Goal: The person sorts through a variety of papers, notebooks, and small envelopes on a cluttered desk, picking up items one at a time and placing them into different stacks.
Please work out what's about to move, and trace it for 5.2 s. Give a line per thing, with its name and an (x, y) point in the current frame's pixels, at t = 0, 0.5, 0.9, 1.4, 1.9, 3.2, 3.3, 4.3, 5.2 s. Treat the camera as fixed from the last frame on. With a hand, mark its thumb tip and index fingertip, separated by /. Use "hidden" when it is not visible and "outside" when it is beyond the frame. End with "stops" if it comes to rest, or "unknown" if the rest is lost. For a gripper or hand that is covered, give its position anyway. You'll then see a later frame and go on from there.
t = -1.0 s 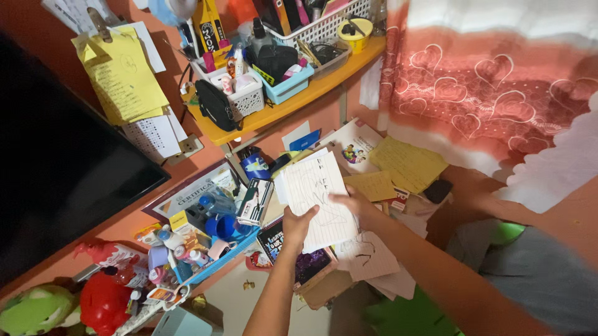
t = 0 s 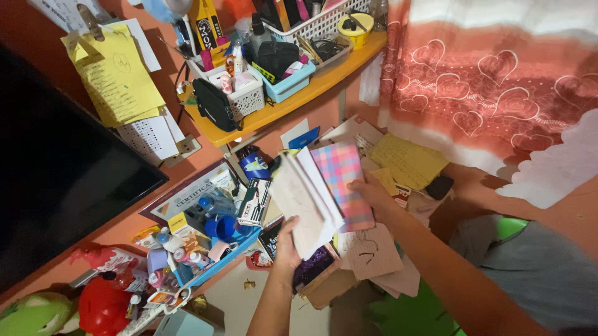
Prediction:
pink plaid notebook: (344, 187) (358, 192) (383, 188) (400, 186) hidden (296, 246) (297, 246) (300, 244) (297, 238)
white lined papers with handwriting: (305, 203) (313, 197) (332, 208) (351, 222) stops
left hand: (296, 218)/(301, 210) (310, 215)/(304, 203) (329, 222)/(328, 216) (345, 223)/(327, 209) (339, 200)/(335, 187) (297, 264)/(298, 270) (295, 262)/(286, 259) (304, 260)/(304, 258) (317, 281)/(311, 245)
right hand: (351, 184)/(349, 175) (362, 191)/(359, 182) (387, 192)/(387, 180) (398, 201)/(400, 186) (359, 198)/(355, 195) (318, 248)/(318, 242) (319, 249)/(320, 245) (319, 251)/(315, 241) (322, 252)/(318, 240)

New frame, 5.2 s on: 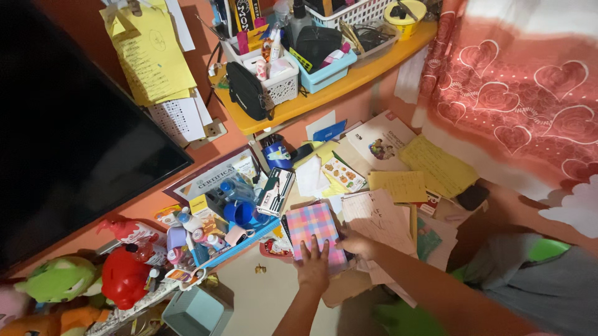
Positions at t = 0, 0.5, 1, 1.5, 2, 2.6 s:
white lined papers with handwriting: (376, 222) (376, 222) (376, 224) (380, 219) (386, 211) (353, 208)
left hand: (329, 278)/(326, 240) (325, 275)/(327, 239) (350, 251)/(336, 219) (370, 230)/(359, 217) (361, 209)/(346, 192) (323, 200)/(323, 198)
right hand: (336, 247)/(333, 234) (335, 248)/(333, 238) (358, 224)/(361, 211) (390, 224)/(397, 213) (389, 203)/(388, 201) (373, 200)/(375, 190)

